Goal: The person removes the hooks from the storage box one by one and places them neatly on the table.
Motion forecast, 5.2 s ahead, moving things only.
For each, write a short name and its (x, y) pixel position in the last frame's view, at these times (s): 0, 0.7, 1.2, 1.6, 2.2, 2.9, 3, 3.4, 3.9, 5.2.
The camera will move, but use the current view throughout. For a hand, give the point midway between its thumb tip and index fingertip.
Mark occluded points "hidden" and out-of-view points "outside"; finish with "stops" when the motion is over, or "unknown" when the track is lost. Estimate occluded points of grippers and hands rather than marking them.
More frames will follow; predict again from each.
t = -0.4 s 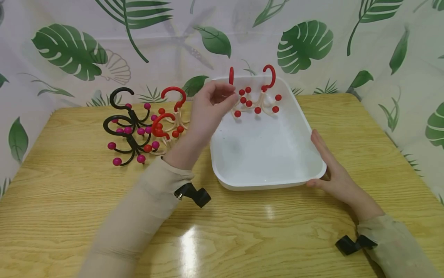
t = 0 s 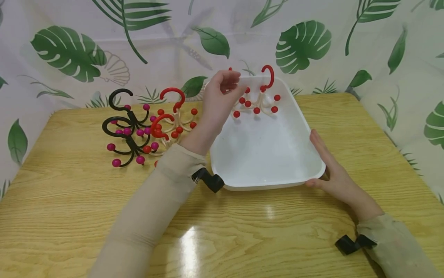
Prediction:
red and cream multi-prong hook: (230, 97) (230, 97) (230, 97) (232, 100) (236, 101) (235, 119) (231, 122) (212, 140) (176, 159) (126, 166)
left hand: (247, 86) (241, 86) (244, 86) (249, 90) (253, 86) (247, 96) (244, 101) (222, 120) (183, 139) (128, 146)

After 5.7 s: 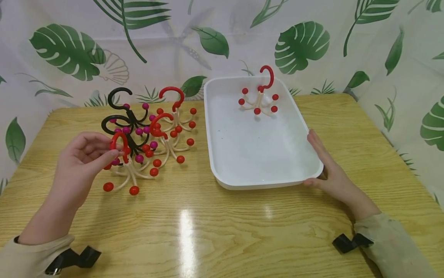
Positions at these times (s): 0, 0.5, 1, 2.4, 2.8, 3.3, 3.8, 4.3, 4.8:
left hand: (131, 145) (127, 147) (128, 144) (169, 115) (199, 108) (238, 103) (263, 98) (278, 92) (278, 88)

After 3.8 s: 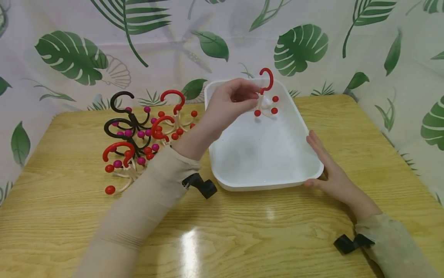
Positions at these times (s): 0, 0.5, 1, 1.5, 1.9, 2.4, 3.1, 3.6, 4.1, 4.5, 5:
red and cream multi-prong hook: (261, 97) (261, 97) (261, 97) (261, 97) (261, 97) (262, 98) (270, 107) (278, 110) (289, 119) (271, 140) (208, 162)
left hand: (262, 99) (277, 93) (278, 90) (277, 92) (277, 94) (284, 95) (281, 97) (290, 93) (301, 95) (281, 114) (216, 138)

